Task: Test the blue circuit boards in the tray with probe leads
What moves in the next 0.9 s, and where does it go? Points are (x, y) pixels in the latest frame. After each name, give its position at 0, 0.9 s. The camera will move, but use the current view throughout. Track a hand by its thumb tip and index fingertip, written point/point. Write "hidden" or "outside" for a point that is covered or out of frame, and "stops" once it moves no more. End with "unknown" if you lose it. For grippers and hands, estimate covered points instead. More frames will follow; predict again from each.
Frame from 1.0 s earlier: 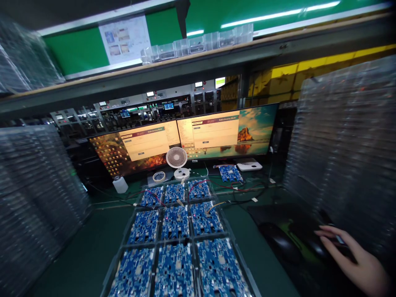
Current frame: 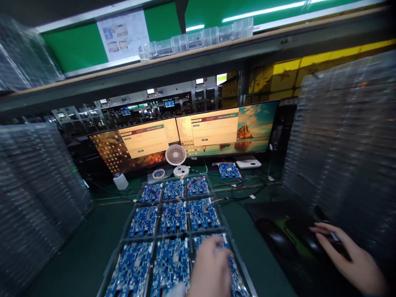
left hand: (203, 244)/(210, 235) (170, 207)/(170, 210)

